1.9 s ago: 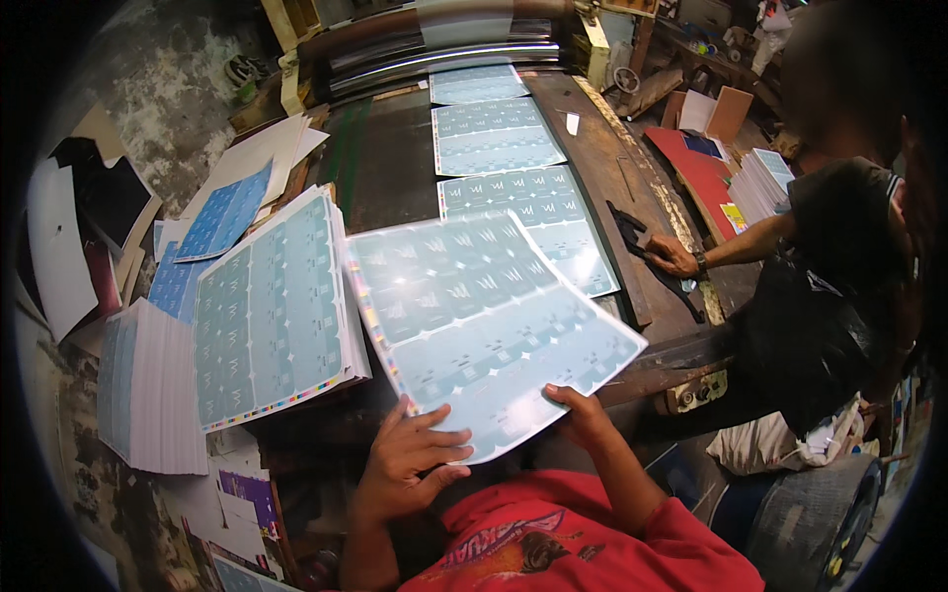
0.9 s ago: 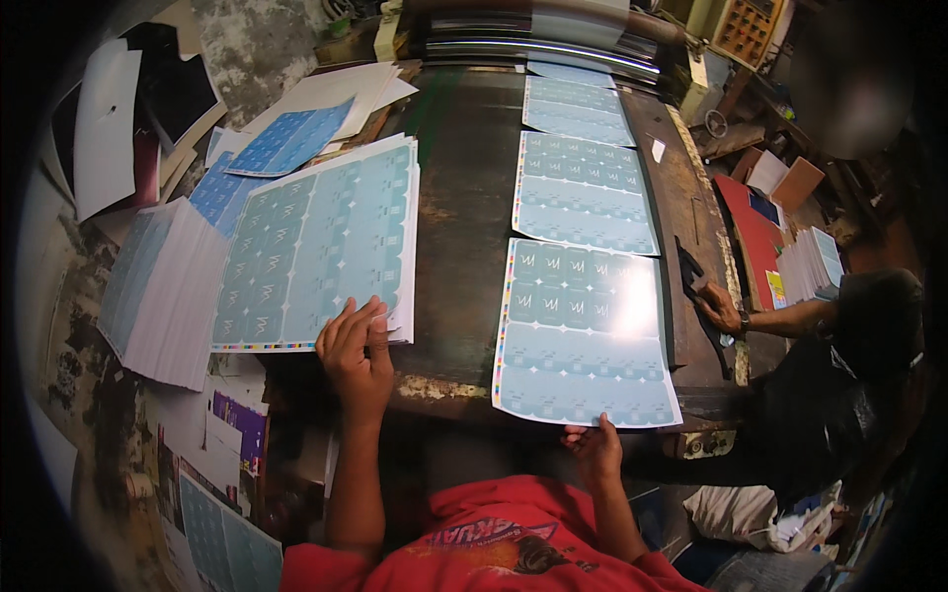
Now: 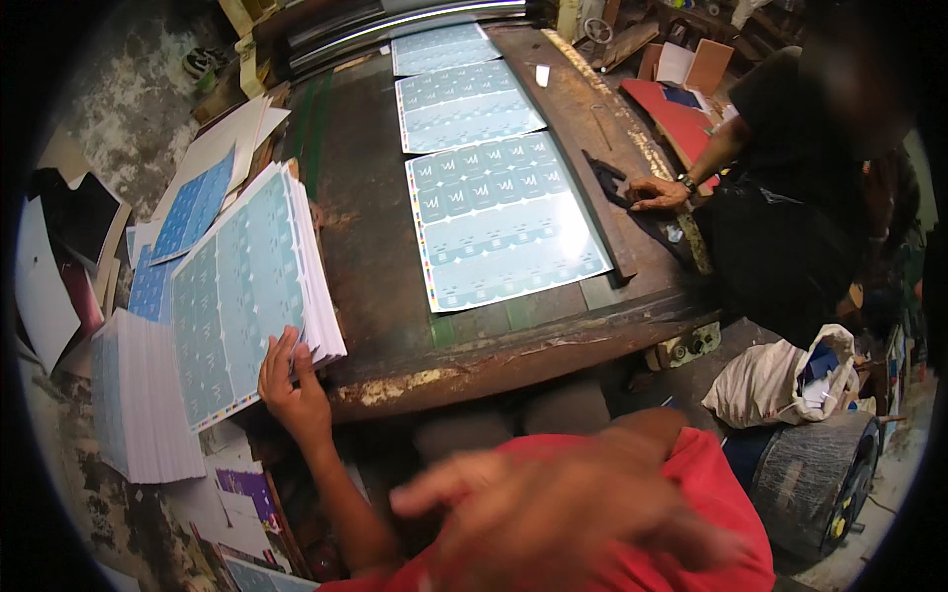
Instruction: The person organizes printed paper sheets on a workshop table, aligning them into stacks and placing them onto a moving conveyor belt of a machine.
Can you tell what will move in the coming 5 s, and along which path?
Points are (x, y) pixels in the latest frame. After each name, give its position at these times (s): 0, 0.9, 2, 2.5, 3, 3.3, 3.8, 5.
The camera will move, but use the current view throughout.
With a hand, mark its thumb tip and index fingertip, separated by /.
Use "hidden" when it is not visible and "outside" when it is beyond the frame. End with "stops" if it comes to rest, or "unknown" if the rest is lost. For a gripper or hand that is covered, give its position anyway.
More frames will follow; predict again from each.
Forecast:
light blue printed sheet: (240, 293) (514, 308) (371, 39) stops
light blue printed sheet: hidden (225, 300) (300, 273) (516, 310) (515, 323) (500, 295) (492, 258) (355, 66)
light blue printed sheet: hidden hidden (229, 305) (229, 305) (229, 305) (229, 305) (226, 304) (520, 331)
left hand: (299, 350)/(290, 336) (321, 356)/(293, 332) (393, 404)/(392, 398) (323, 361)/(294, 336) (298, 347)/(292, 338) (298, 339)/(293, 337) (298, 342)/(291, 333) (318, 356)/(285, 328)
right hand: (684, 546)/outside (539, 386)/(525, 393) (551, 326)/(525, 313) (560, 383)/(549, 388) (560, 400)/(542, 407) (558, 365)/(535, 373) (567, 336)/(551, 334) (560, 408)/(545, 417)

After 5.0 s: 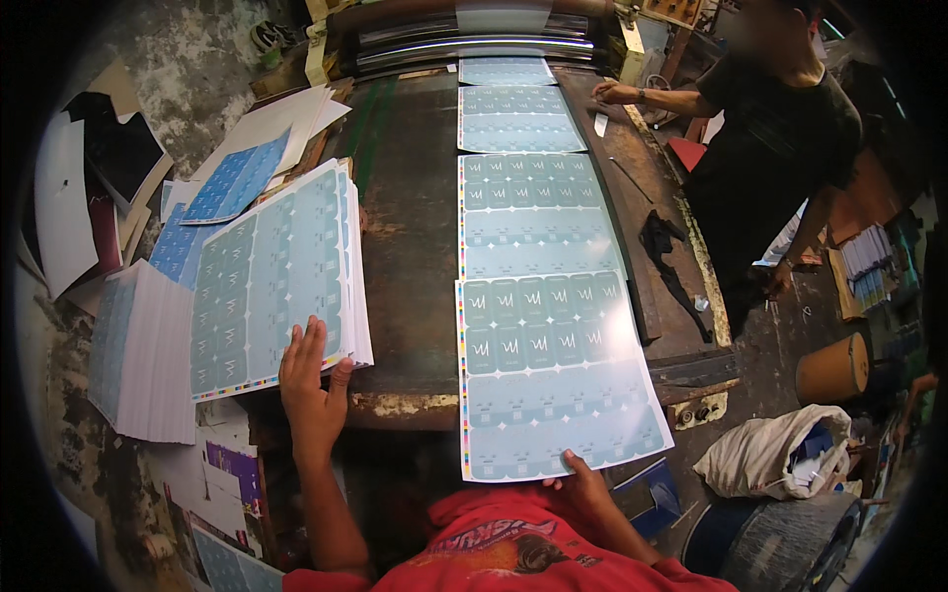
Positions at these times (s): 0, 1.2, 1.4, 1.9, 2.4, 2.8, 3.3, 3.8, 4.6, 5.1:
light blue printed sheet: (555, 376) (485, 101) stops
light blue printed sheet: (270, 284) (281, 276) (410, 276) (543, 366) (556, 371) (554, 327) (519, 101) stops
light blue printed sheet: hidden hidden (265, 286) (265, 286) (265, 286) (265, 286) (284, 282) (539, 354) (554, 369) (548, 317)
light blue printed sheet: hidden hidden hidden hidden hidden hidden hidden (263, 290) (263, 290) (242, 305)
left hand: (349, 359)/(320, 324) (329, 359)/(332, 347) (419, 431)/(420, 418) (354, 362)/(328, 332) (326, 350)/(322, 336) (328, 339)/(322, 332) (337, 365)/(337, 352) (391, 400)/(374, 368) (349, 357)/(325, 330) (320, 333)/(314, 329)
right hand: (567, 452)/(550, 458) (589, 390)/(581, 374) (582, 389)/(561, 368) (562, 442)/(549, 443) (570, 449)/(551, 452) (578, 409)/(558, 410) (593, 398)/(592, 382) (574, 418)/(567, 415) (584, 445)/(563, 451) (598, 413)/(585, 406)

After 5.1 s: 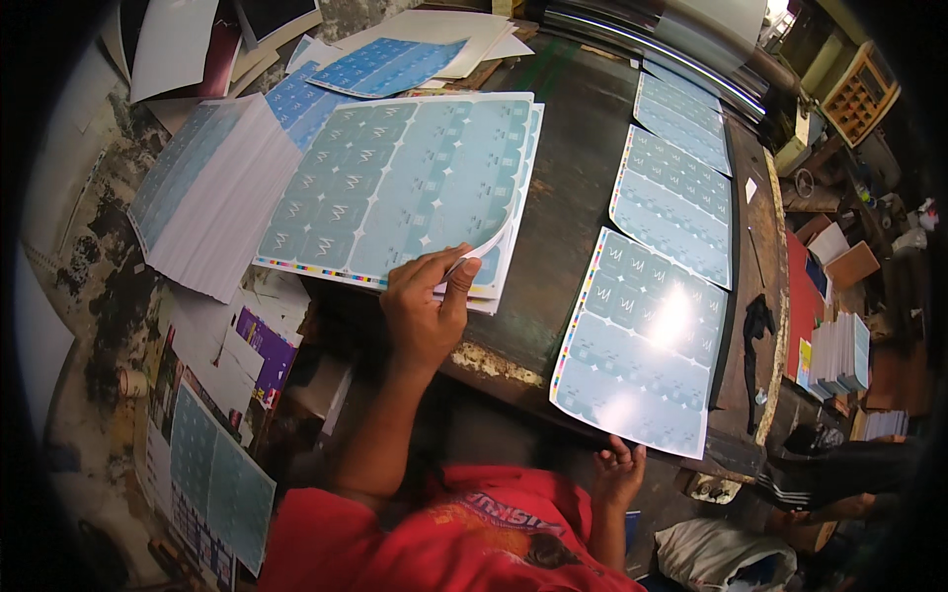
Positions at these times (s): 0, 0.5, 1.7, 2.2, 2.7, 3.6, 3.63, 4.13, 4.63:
light blue printed sheet: (640, 340) (715, 225) (715, 225) (715, 225) (715, 225) (715, 225) (715, 225) (715, 225) hidden
light blue printed sheet: (397, 189) (396, 177) (406, 175) (638, 313) (657, 317) (659, 243) (661, 242) (712, 114) (712, 114)
light blue printed sheet: hidden hidden hidden (442, 195) (443, 207) (393, 177) (402, 175) (635, 333) (655, 338)
left hand: (475, 261)/(464, 252) (438, 250)/(443, 245) (420, 269)/(434, 276) (507, 346)/(491, 279) (431, 270)/(429, 268) (374, 245)/(390, 239) (382, 257)/(393, 251) (519, 397)/(512, 319) (461, 301)/(459, 281)
right hand: (645, 450)/(634, 437) (553, 118)/(526, 123) (684, 305)/(681, 296) (620, 390)/(605, 386) (633, 371)/(602, 373) (656, 305)/(636, 299) (655, 305)/(636, 299) (604, 424)/(589, 426) (630, 401)/(596, 400)

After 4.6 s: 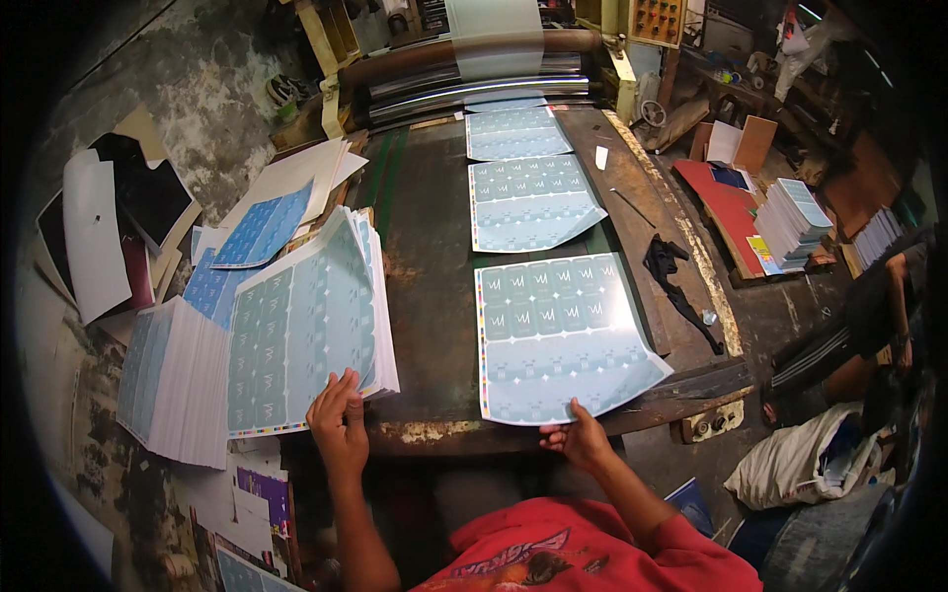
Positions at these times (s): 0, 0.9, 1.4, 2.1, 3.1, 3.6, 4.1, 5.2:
light blue printed sheet: (563, 337) (529, 147) (529, 147) (529, 147) (529, 147) hidden hidden hidden
light blue printed sheet: (301, 329) (358, 320) (552, 374) (564, 336) (520, 134) stops
light blue printed sheet: hidden hidden (314, 326) (301, 331) hidden hidden hidden (549, 278)
left hand: (357, 392)/(355, 379) (353, 403)/(355, 397) (390, 401)/(363, 367) (360, 377)/(357, 375) (449, 324)/(443, 307) (553, 312)/(546, 287) (422, 303)/(409, 283) (375, 398)/(363, 381)
right hand: (576, 400)/(548, 416) (542, 343)/(529, 337) (562, 448)/(552, 455) (587, 397)/(561, 410) (574, 400)/(577, 398) (554, 394)/(567, 396) (560, 405)/(573, 403) (538, 334)/(525, 345)

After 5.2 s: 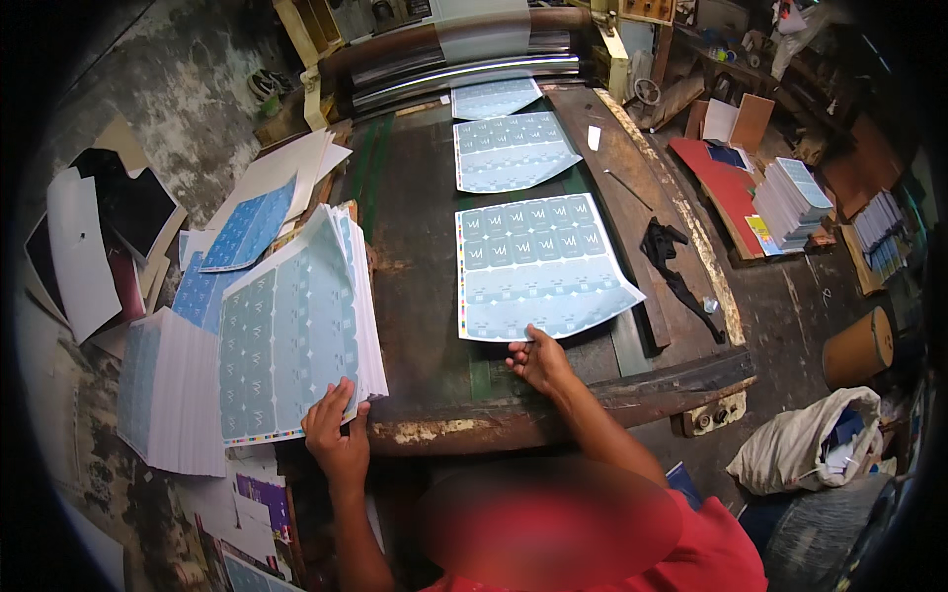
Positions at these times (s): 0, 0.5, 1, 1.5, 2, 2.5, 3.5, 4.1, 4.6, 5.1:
light blue printed sheet: (541, 268) (533, 219) (529, 178) (529, 178) (529, 178) (529, 178) (529, 178) hidden hidden hidden
light blue printed sheet: (290, 334) (283, 335) (435, 306) (552, 307) (469, 120) stops
light blue printed sheet: hidden hidden (256, 350) (256, 350) (316, 337) (515, 336) (557, 309) (497, 212) stops
light blue printed sheet: hidden hidden hidden hidden hidden (290, 336) (290, 336) (286, 337) (266, 354) (325, 367)
left hand: (361, 404)/(349, 386) (349, 403)/(345, 385) (432, 465)/(456, 444) (361, 401)/(349, 382) (279, 404)/(277, 381) (421, 434)/(394, 388) (293, 381)/(265, 368) (239, 393)/(233, 400) (187, 328)/(202, 328) (235, 315)/(241, 322)
right hand: (532, 325)/(518, 338) (534, 264)/(513, 273) (503, 377)/(492, 378) (557, 375)/(540, 387) (532, 339)/(524, 339) (573, 415)/(558, 417) (602, 375)/(587, 381) (274, 301)/(271, 283) (278, 329)/(273, 313) (283, 321)/(280, 313)

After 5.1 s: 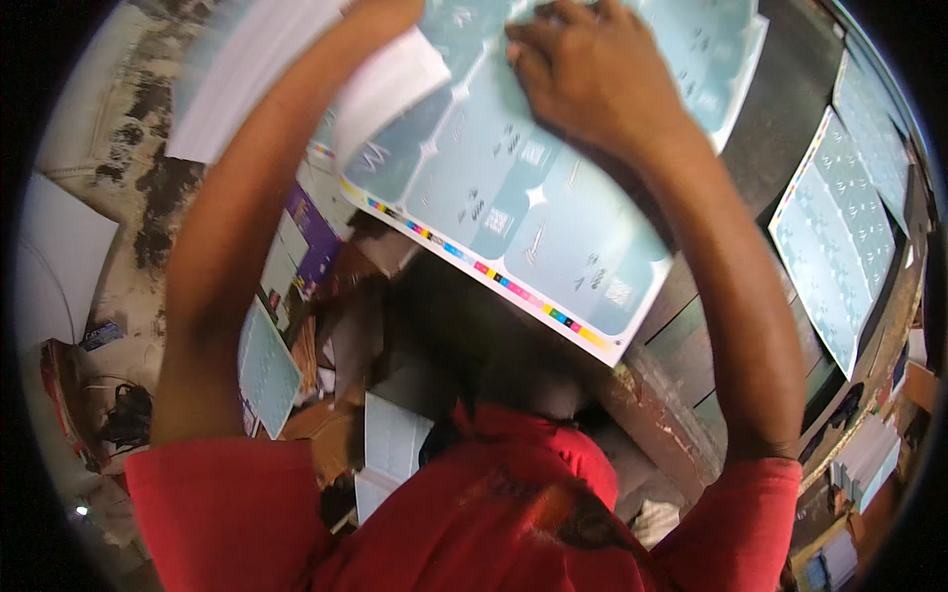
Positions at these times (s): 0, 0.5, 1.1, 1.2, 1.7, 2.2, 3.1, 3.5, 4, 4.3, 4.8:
light blue printed sheet: (541, 163) (509, 71) (472, 65) (510, 84) hidden (867, 501) hidden hidden hidden hidden hidden
light blue printed sheet: hidden hidden hidden hidden hidden (517, 94) (567, 117) hidden (894, 456) hidden hidden
light blue printed sheet: hidden hidden hidden hidden hidden hidden hidden (548, 99) (548, 99) (523, 82) (772, 345)
left hand: outside (338, 25)/(324, 58) (277, 10)/(297, 5) (345, 35)/(307, 12) (492, 292)/(542, 278) (562, 312)/(579, 264) (472, 262)/(498, 231) (590, 349)/(616, 286) (556, 320)/(568, 273) (500, 290)/(529, 256) (556, 307)/(584, 257)
right hand: (527, 47)/(526, 28) (522, 55)/(518, 31) (492, 48)/(490, 25) (521, 47)/(521, 28) (767, 365)/(747, 319) (777, 308)/(766, 303) (836, 235)/(822, 215) (743, 352)/(732, 336) (790, 282)/(770, 270) (804, 287)/(789, 265) (695, 396)/(683, 380)

